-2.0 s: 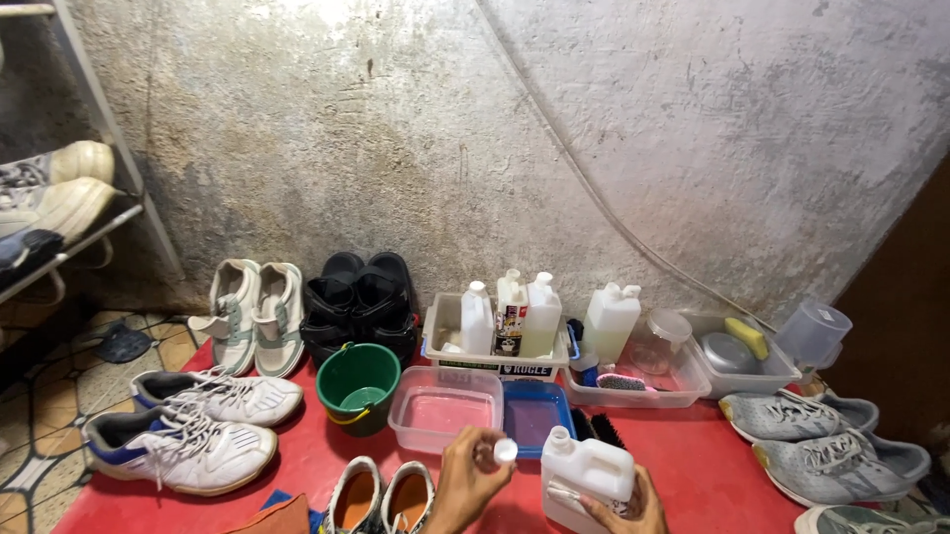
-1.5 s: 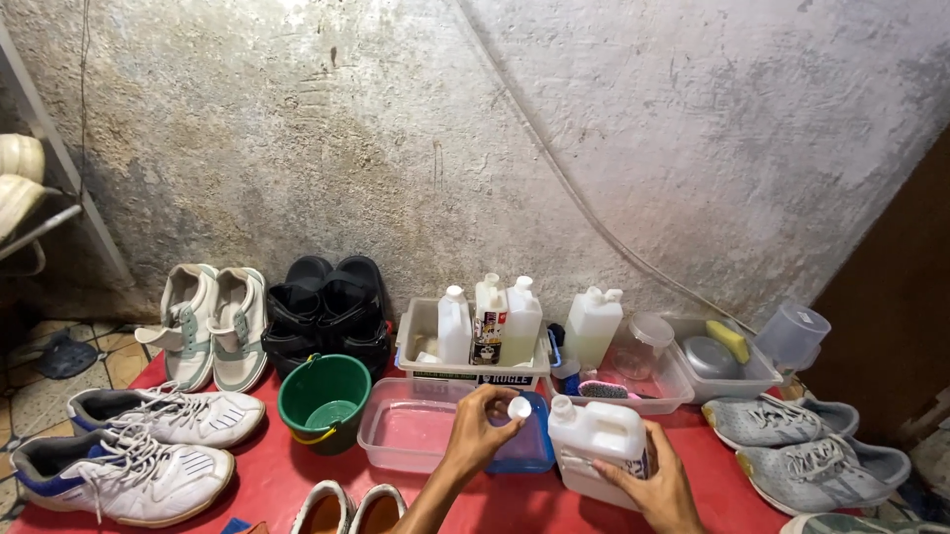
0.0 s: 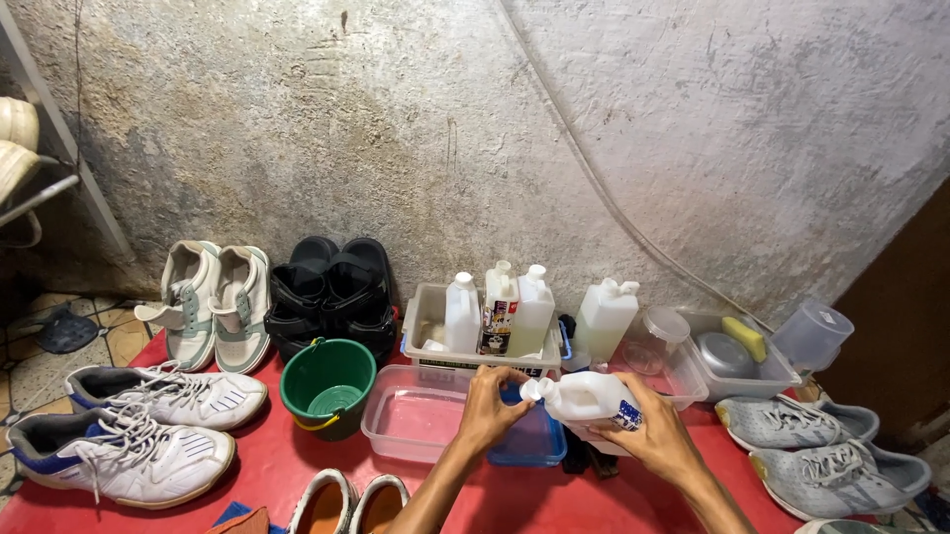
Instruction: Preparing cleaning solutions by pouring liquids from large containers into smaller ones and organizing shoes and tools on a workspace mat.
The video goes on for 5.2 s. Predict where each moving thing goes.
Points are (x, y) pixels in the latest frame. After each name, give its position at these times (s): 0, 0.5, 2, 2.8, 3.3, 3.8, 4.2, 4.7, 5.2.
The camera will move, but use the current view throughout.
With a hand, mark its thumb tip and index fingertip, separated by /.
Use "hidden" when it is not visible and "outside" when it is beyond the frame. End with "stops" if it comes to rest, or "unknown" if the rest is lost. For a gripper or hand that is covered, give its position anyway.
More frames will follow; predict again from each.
translucent white plastic jug: (595, 409) (591, 406) (621, 421) (630, 431) (631, 433) (620, 455) (557, 515) (541, 533) (541, 533)
small white screw cap: (531, 390) (530, 391) (530, 390) (537, 391) (541, 391) (526, 405) (480, 454) (489, 480) (516, 494)
left hand: (532, 401)/(528, 384) (533, 402)/(528, 384) (532, 403)/(527, 381) (512, 408)/(518, 405) (536, 406)/(543, 383) (531, 418)/(523, 396) (490, 468)/(479, 444) (499, 488)/(501, 451) (514, 515)/(520, 455)
right hand: (588, 427)/(600, 385) (582, 423)/(595, 378) (615, 432)/(640, 398) (625, 444)/(652, 408) (625, 446)/(651, 410) (616, 469)/(642, 432) (559, 529)/(581, 474) outside/(585, 459) (524, 497)/(521, 483)

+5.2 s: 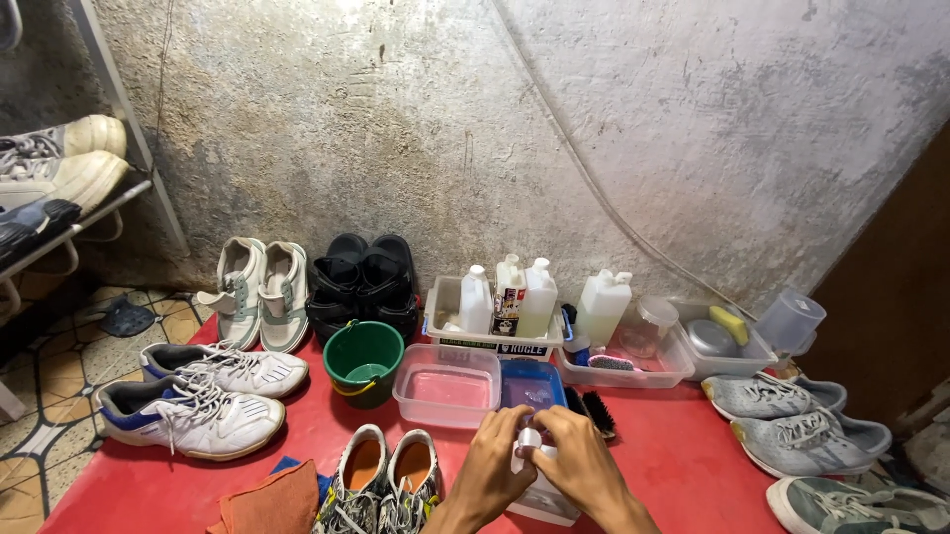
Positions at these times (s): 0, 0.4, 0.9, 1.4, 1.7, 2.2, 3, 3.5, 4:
small white screw cap: (528, 439) (532, 438) (530, 442) (527, 443) (526, 444) (523, 445) (523, 446) (536, 450) (509, 462)
left hand: (527, 461)/(531, 411) (540, 479)/(524, 436) (540, 475)/(524, 437) (541, 477)/(526, 448) (538, 477)/(524, 441) (538, 474)/(527, 445) (540, 472)/(526, 443) (543, 484)/(531, 447) (542, 508)/(531, 449)
right hand: (535, 446)/(532, 435) (546, 445)/(519, 434) (531, 458)/(520, 448) (542, 449)/(519, 449) (531, 454)/(545, 444) (519, 448)/(533, 440) (518, 453)/(531, 439) (557, 474)/(573, 449) (566, 465)/(558, 456)

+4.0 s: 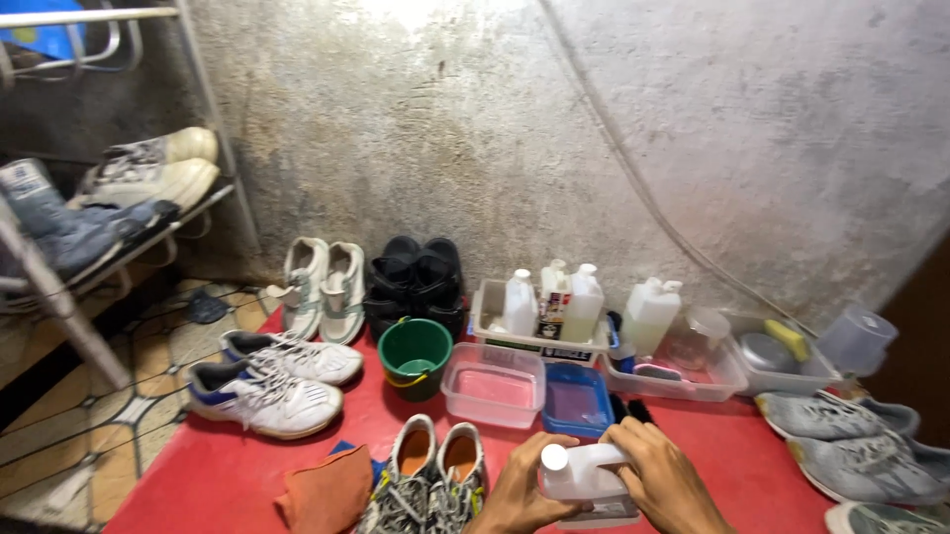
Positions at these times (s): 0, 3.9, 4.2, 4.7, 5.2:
translucent white plastic jug: (591, 482) (211, 468) stops
small white screw cap: (554, 457) (176, 461) stops
orange cloth: (327, 491) (409, 465) (481, 528) outside outside
left hand: (587, 502)/(576, 446) (384, 466)/(393, 454) (460, 480)/(464, 496) outside (503, 510)/(524, 502)
right hand: (610, 465)/(602, 455) outside outside/(517, 487) (543, 525)/(542, 508) (579, 499)/(571, 502)

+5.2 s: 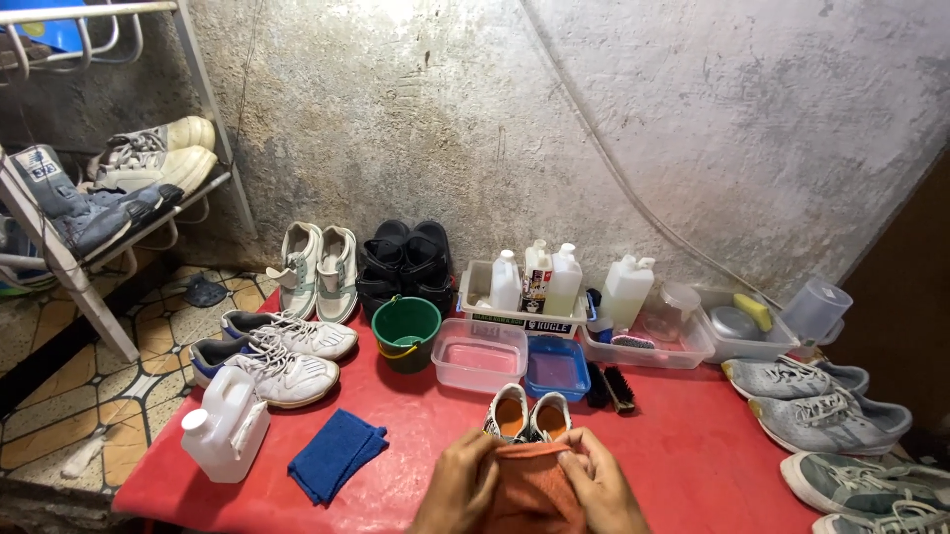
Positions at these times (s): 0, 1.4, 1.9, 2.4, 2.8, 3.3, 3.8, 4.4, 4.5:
orange cloth: (531, 487) (529, 468) (536, 440) (541, 465) (532, 461) (531, 464) (539, 455) (542, 461) (547, 458)
left hand: (492, 458)/(510, 452) (452, 442)/(460, 444) (461, 412)/(462, 418) (466, 398)/(464, 397) (456, 413)/(448, 384) (453, 402)/(458, 377) (471, 451)/(482, 404) (469, 423)/(471, 416) (475, 441)/(474, 418)
right hand: (561, 449)/(553, 453) (597, 472)/(598, 475) (636, 448)/(618, 436) (632, 420)/(614, 441) (607, 456)/(608, 416) (606, 445)/(605, 439) (616, 455)/(617, 428) (627, 454)/(623, 444) (632, 449)/(629, 452)

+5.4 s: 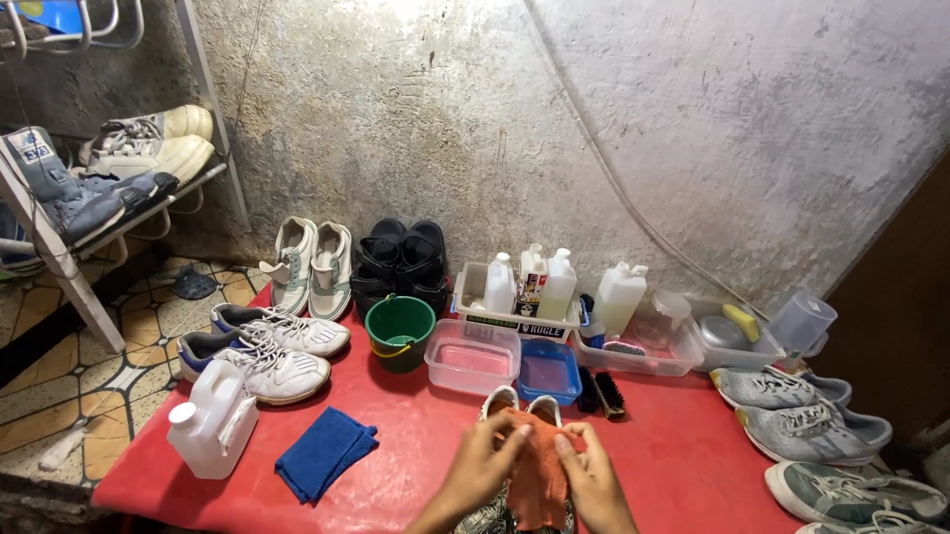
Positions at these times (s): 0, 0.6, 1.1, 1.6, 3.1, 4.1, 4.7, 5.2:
orange cloth: (537, 467) (601, 398) (639, 360) (665, 381) stops
blue cloth: (325, 452) (325, 452) (325, 452) (325, 452) (550, 467) (553, 475) (548, 465) (581, 416)
left hand: (529, 426)/(537, 428) (534, 494)/(529, 471) unknown
right hand: (559, 439)/(557, 439) (623, 439)/(627, 422) (645, 424)/(631, 406) (635, 433)/(635, 414) (611, 406)/(611, 415) (636, 489)/(587, 454) (597, 471)/(597, 425) (621, 446)/(624, 427)

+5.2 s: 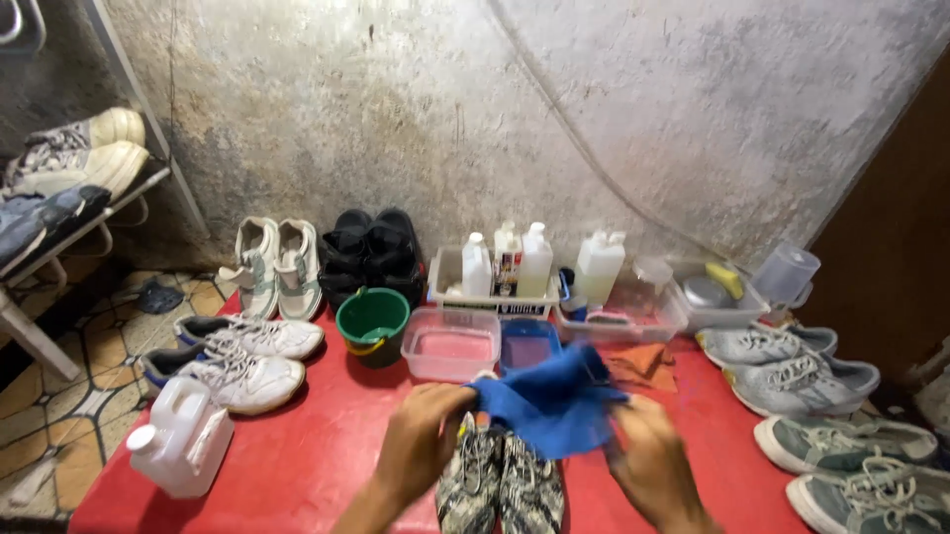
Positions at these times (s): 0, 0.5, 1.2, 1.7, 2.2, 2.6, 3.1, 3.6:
blue cloth: (549, 400) (523, 421) (519, 383) (525, 398) (640, 361) (648, 369) stops
patterned sneaker with orange insole: (469, 475) (469, 475) (469, 475) (469, 475) (469, 475) (469, 475) (469, 475) (450, 410)
patterned sneaker with orange insole: (531, 481) (531, 481) (531, 481) (531, 481) (531, 481) (531, 481) (531, 481) (491, 411)
left hand: (466, 406)/(478, 393) (471, 378)/(486, 363) (471, 338)/(465, 352) (530, 359)/(531, 387) (516, 453)/(508, 409) (517, 454)/(508, 411) (536, 448)/(522, 407) (522, 444)/(498, 407)
right hand: (599, 423)/(602, 403) (580, 406)/(580, 374) (590, 350)/(584, 365) (541, 371)/(529, 375) (647, 355)/(647, 357) (612, 388)/(627, 367) (524, 415)/(530, 417) (528, 407)/(522, 413)

